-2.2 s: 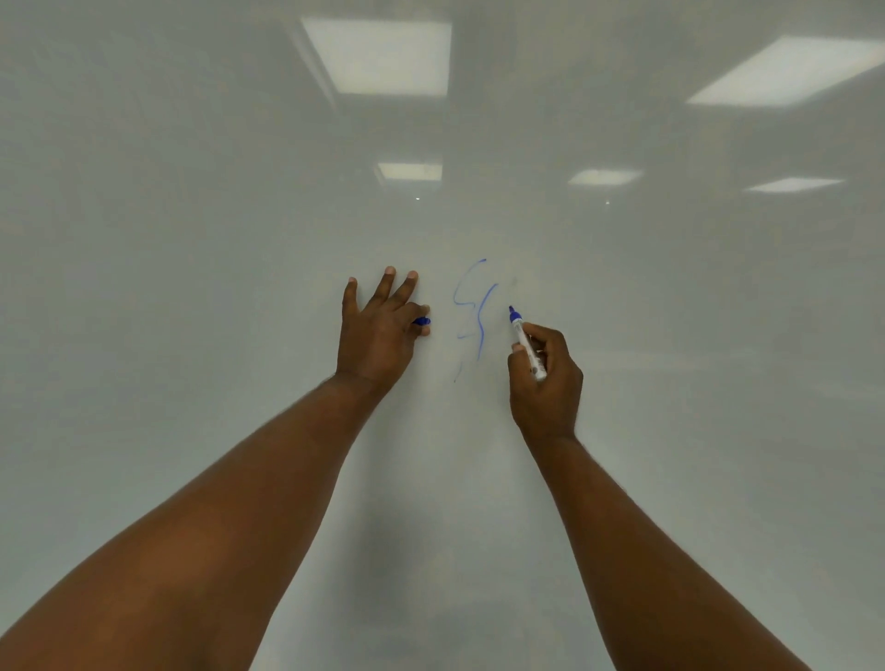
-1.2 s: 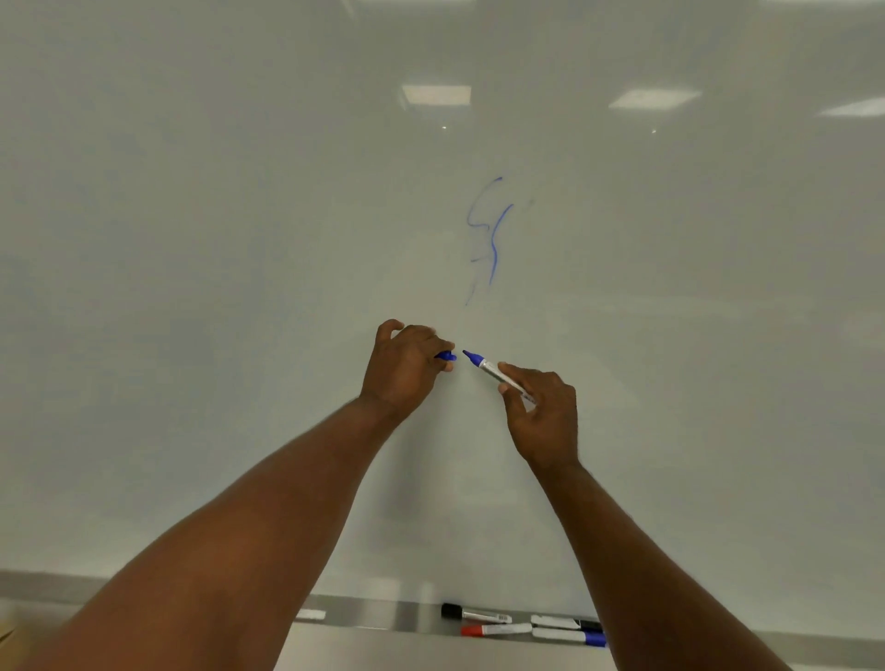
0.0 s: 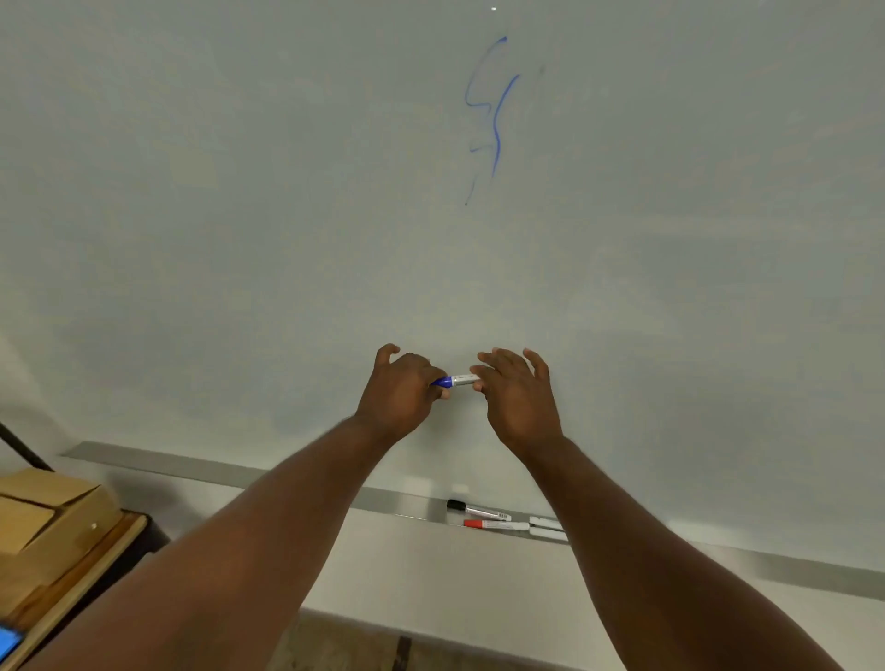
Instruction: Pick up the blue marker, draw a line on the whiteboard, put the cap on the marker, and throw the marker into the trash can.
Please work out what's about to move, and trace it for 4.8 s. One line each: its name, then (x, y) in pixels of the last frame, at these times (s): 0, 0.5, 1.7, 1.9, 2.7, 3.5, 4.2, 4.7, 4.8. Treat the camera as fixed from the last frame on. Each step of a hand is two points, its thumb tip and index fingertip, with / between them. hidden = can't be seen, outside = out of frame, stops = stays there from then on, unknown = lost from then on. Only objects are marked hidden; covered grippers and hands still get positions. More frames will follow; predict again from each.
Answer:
blue whiteboard marker: (460, 380) (428, 458) outside outside outside outside outside hidden hidden
blue marker cap: (442, 382) (411, 461) outside outside outside outside hidden hidden hidden
left hand: (441, 384)/(442, 383) (411, 467)/(410, 461) outside outside outside outside outside outside outside
right hand: (484, 387)/(479, 372) (450, 473)/(444, 455) outside outside outside outside outside outside outside

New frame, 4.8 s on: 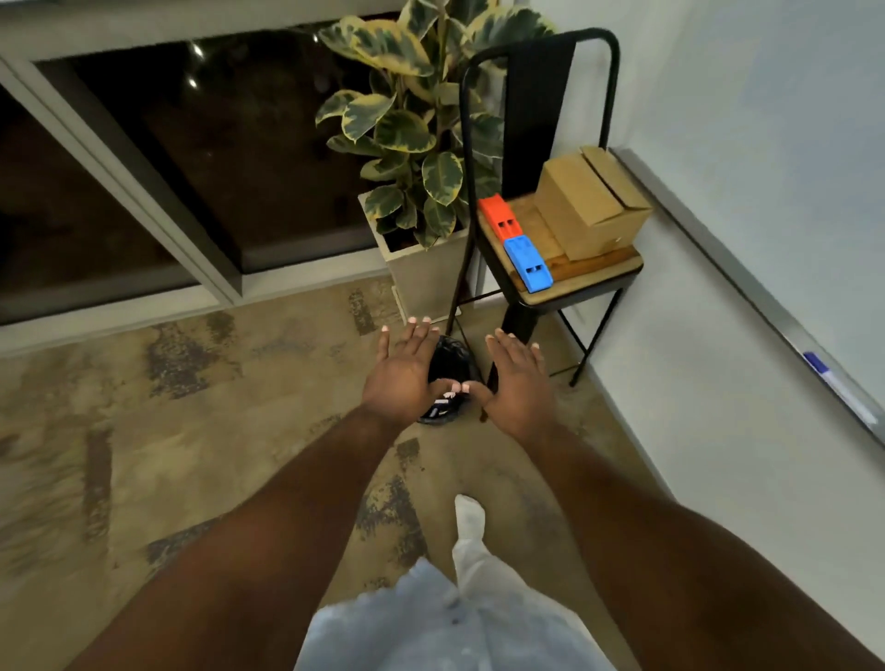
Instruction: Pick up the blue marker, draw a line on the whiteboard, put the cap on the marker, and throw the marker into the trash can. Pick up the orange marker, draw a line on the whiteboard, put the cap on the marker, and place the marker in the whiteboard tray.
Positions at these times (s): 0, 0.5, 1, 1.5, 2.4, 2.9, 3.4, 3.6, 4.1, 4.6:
left hand: (455, 378)/(432, 324) (594, 443)/(578, 364) outside outside outside outside outside outside outside outside
right hand: (470, 380)/(492, 339) (604, 439)/(649, 388) outside outside outside outside outside outside outside outside

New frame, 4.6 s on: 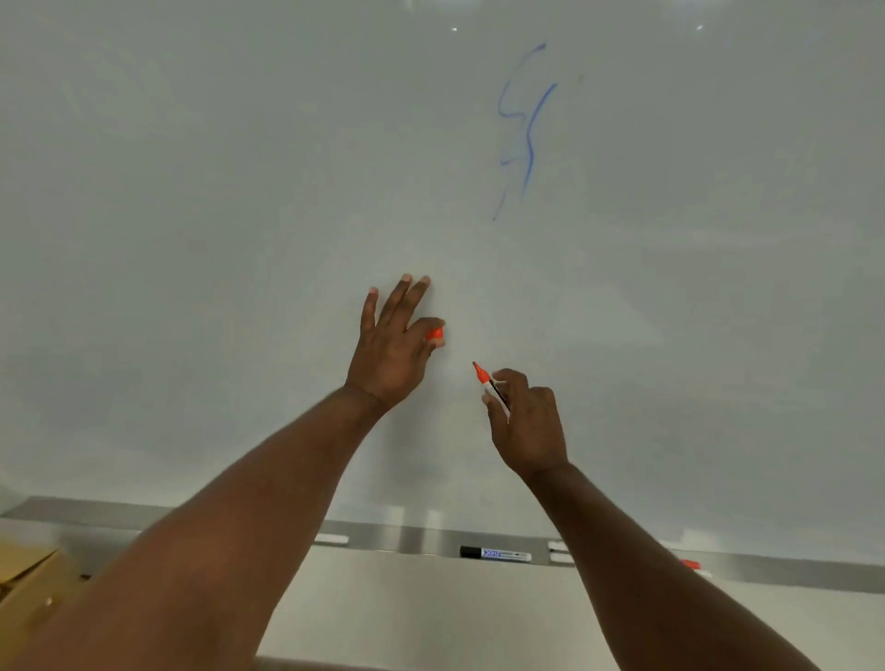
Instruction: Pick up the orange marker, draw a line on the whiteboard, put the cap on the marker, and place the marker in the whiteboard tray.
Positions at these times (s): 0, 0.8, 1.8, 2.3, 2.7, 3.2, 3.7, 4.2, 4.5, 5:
orange whiteboard marker: (494, 390) (554, 192) (601, 200) (569, 262) (536, 245) (498, 278) (477, 296) (443, 369) (418, 408) (333, 498)
orange marker cap: (436, 333) (480, 116) (480, 117) (477, 135) (466, 217) (468, 270) (456, 295) (424, 373) (399, 414) (314, 506)
left hand: (433, 337)/(436, 328) (477, 118)/(485, 103) (474, 119)/(483, 91) (471, 140)/(477, 123) (457, 221)/(465, 202) (454, 272)/(464, 258) (446, 305)/(449, 294) (421, 380)/(419, 370) (401, 420)/(393, 413) (315, 510)/(308, 503)
right hand: (491, 395)/(495, 378) (556, 209)/(561, 167) (595, 201)/(590, 189) (563, 259)/(560, 243) (532, 258)/(535, 233) (503, 285)/(500, 268) (497, 302)/(489, 288) (467, 363)/(456, 354) (439, 405)/(426, 393) (356, 491)/(347, 473)

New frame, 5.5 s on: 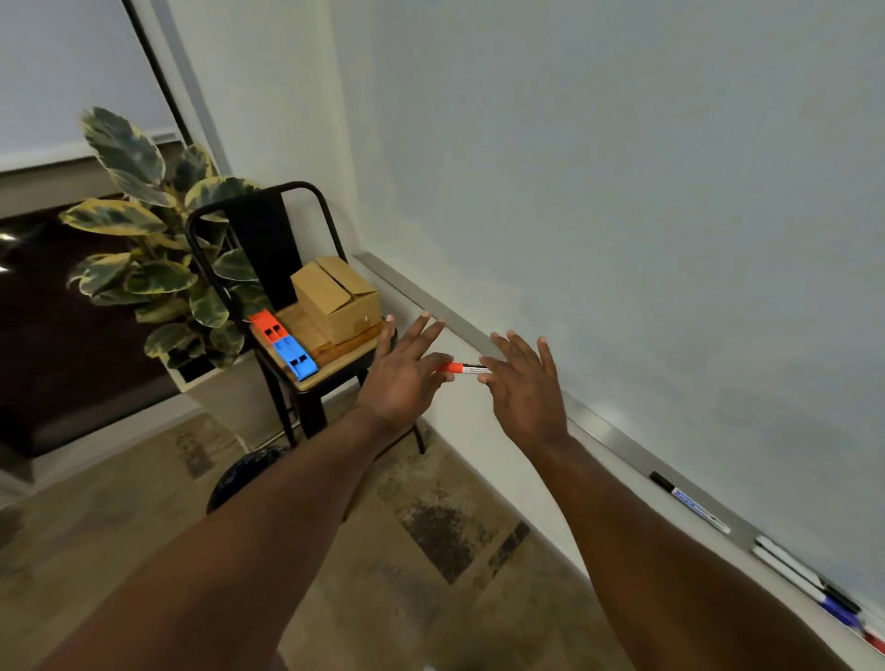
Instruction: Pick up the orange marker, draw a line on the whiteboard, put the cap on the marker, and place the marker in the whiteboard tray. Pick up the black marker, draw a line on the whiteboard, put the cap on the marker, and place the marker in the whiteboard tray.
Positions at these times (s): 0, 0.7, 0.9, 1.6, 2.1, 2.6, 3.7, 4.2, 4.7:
orange whiteboard marker: (469, 369) (487, 359) (501, 357) (528, 371) stops
orange marker cap: (454, 368) (474, 354) (490, 351) (518, 360) stops
left hand: (440, 372)/(445, 363) (467, 350)/(471, 343) (480, 349)/(485, 342) (503, 353)/(511, 352) (505, 355)/(510, 358) (514, 364)/(516, 350) (564, 407)/(575, 368) (662, 509)/(664, 444) (684, 499)/(688, 458)
right hand: (487, 374)/(485, 359) (497, 362)/(501, 355) (514, 361)/(517, 356) (539, 394)/(537, 371) (534, 391)/(534, 377) (525, 372)/(545, 368) (570, 412)/(636, 403) (670, 513)/(744, 505) (699, 515)/(745, 505)

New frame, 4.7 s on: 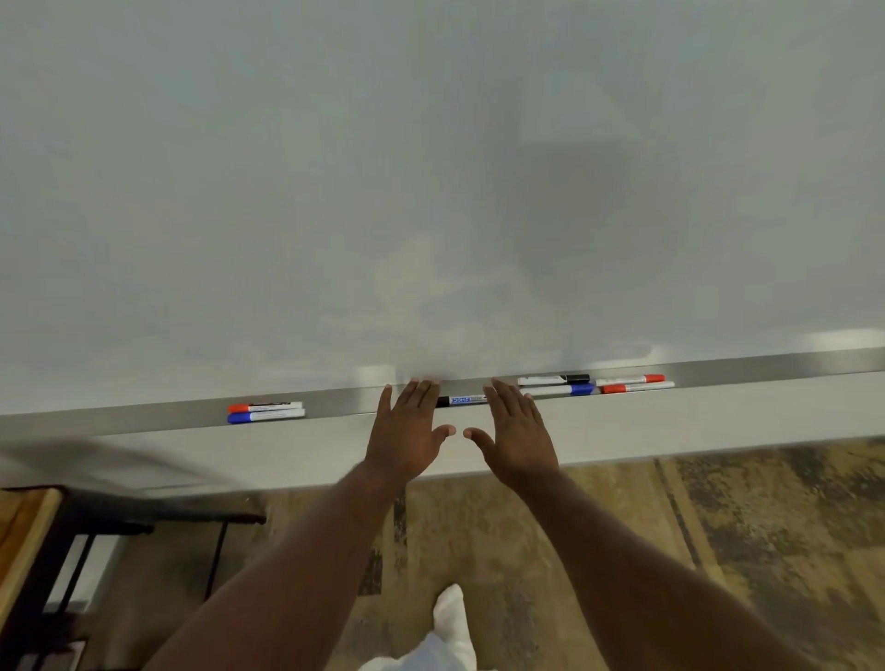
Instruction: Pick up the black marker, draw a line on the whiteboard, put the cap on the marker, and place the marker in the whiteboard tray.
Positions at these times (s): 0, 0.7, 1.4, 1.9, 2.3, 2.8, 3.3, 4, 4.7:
black whiteboard marker: (465, 400) (460, 400) (486, 396) (529, 358) (513, 271) (519, 132) (630, 41) outside outside
black marker cap: (442, 401) (445, 403) (471, 399) (508, 360) (488, 274) (486, 138) (407, 71) outside outside
left hand: (452, 422)/(434, 380) (443, 411)/(443, 392) (467, 400)/(474, 397) (511, 362)/(517, 362) (481, 282)/(498, 277) (466, 157)/(492, 137) (417, 58)/(419, 30) unknown
right hand: (469, 425)/(491, 383) (479, 415)/(470, 392) (494, 396)/(483, 389) (540, 357)/(533, 360) (523, 265)/(518, 277) (544, 124)/(524, 138) (621, 12)/(633, 39) outside outside

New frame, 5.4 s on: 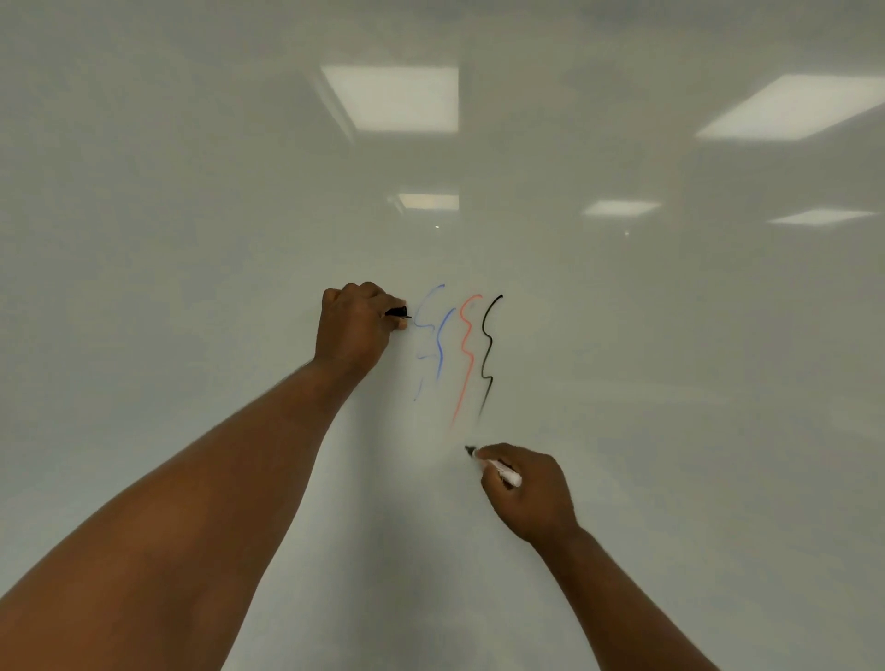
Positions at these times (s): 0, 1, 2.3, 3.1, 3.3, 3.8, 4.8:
black whiteboard marker: (495, 466) (481, 432) (497, 514) outside outside outside outside
black marker cap: (397, 313) (441, 421) (477, 514) outside outside outside outside
left hand: (394, 315)/(401, 305) (436, 428)/(438, 409) (473, 523)/(469, 517) outside outside outside outside
right hand: (486, 469)/(477, 458) (499, 449)/(491, 423) (510, 525)/(508, 513) outside outside outside outside

